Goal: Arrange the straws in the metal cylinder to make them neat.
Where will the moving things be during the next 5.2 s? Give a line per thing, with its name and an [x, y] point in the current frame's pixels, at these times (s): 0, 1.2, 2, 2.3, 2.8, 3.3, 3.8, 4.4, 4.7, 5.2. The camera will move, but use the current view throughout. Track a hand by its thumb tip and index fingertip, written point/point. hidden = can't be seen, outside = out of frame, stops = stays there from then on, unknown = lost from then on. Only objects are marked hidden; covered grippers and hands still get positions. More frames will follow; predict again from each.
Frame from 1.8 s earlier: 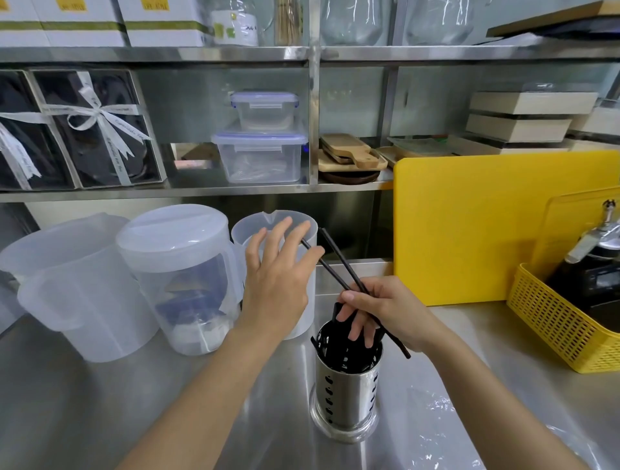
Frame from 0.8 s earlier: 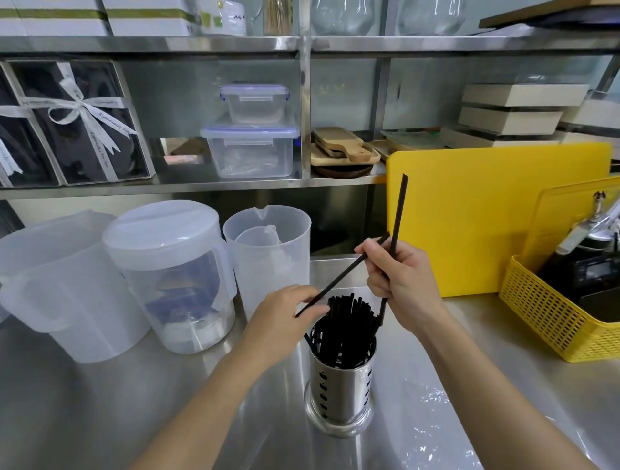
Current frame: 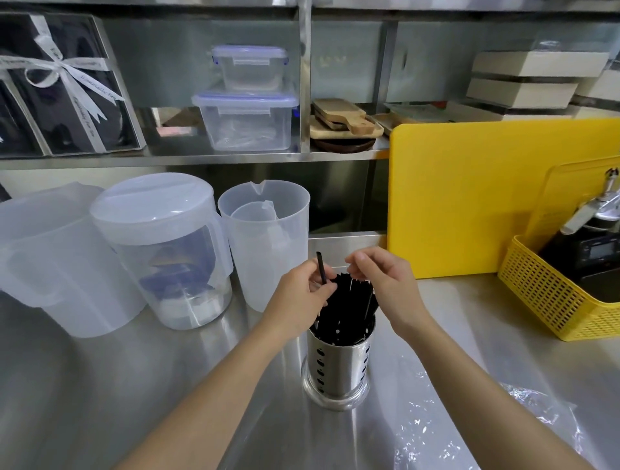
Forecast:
black straw: hidden hidden hidden hidden hidden hidden [310, 285] [284, 242] [324, 247] [320, 258]
black straw: hidden hidden hidden hidden hidden hidden [317, 285] [370, 200] [320, 215] [289, 248]
bunch of black straws: [345, 310] [338, 307] [332, 304] [333, 306] [333, 310] [328, 309] [336, 320] stops
left hand: [335, 281]/[337, 277] [338, 290]/[330, 283] [326, 303]/[325, 276] [319, 294]/[315, 273] [299, 283]/[313, 279] [309, 293]/[314, 281] [316, 292]/[317, 280] [228, 213]/[241, 214] [270, 240]/[272, 236] [258, 258]/[261, 247]
right hand: [355, 254]/[345, 262] [345, 281]/[344, 276] [334, 282]/[321, 270] [344, 280]/[333, 270] [321, 274]/[309, 263] [315, 275]/[311, 276] [318, 274]/[318, 274] [422, 192]/[428, 198] [376, 251]/[372, 241] [342, 280]/[339, 271]

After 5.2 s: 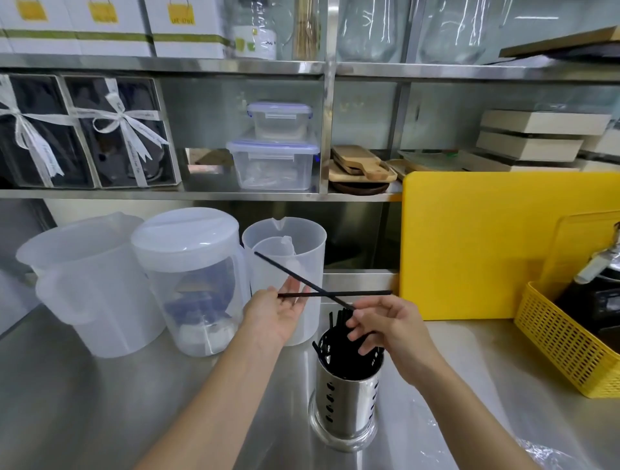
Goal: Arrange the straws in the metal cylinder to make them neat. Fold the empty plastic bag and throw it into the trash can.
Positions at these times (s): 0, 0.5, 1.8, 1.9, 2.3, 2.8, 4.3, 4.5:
black straw: [334, 294] [339, 326] [329, 286] [328, 289] [342, 289] [345, 312] hidden hidden
black straw: [306, 282] [303, 293] [337, 264] [335, 269] [346, 284] [354, 309] hidden hidden
clear plastic bag: [455, 446] [455, 446] [455, 446] [455, 446] [455, 446] [455, 446] [455, 446] outside
left hand: [276, 290]/[280, 279] [287, 274]/[294, 265] [329, 240]/[347, 228] [326, 238]/[342, 225] [348, 248]/[361, 241] [364, 319]/[366, 313] outside outside/[388, 466]
right hand: [355, 316]/[352, 307] [324, 310]/[313, 306] [315, 297]/[318, 307] [314, 303]/[319, 315] [332, 315]/[344, 323] [335, 340]/[338, 353] outside outside

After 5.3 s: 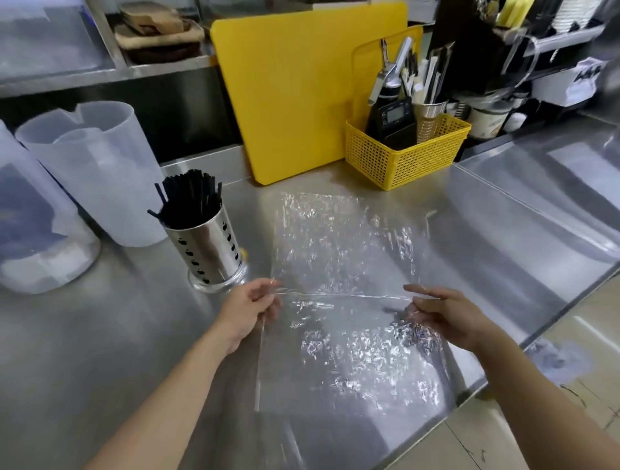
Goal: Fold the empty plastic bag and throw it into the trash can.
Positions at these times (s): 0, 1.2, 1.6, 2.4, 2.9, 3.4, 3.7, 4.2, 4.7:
clear plastic bag: [347, 305] [253, 297] [243, 337] [286, 410] [556, 335] outside outside outside [609, 332]
left hand: [271, 298]/[283, 289] [202, 257]/[250, 277] [257, 320]/[247, 321] [284, 362]/[271, 308] [414, 315]/[415, 312] [586, 313]/[587, 305] outside [616, 321]/[612, 303] [544, 364]/[532, 355]
right hand: [414, 304]/[402, 292] [335, 281]/[336, 281] [325, 302]/[328, 304] [361, 350]/[357, 305] [471, 314]/[470, 305] outside outside outside [567, 362]/[552, 351]

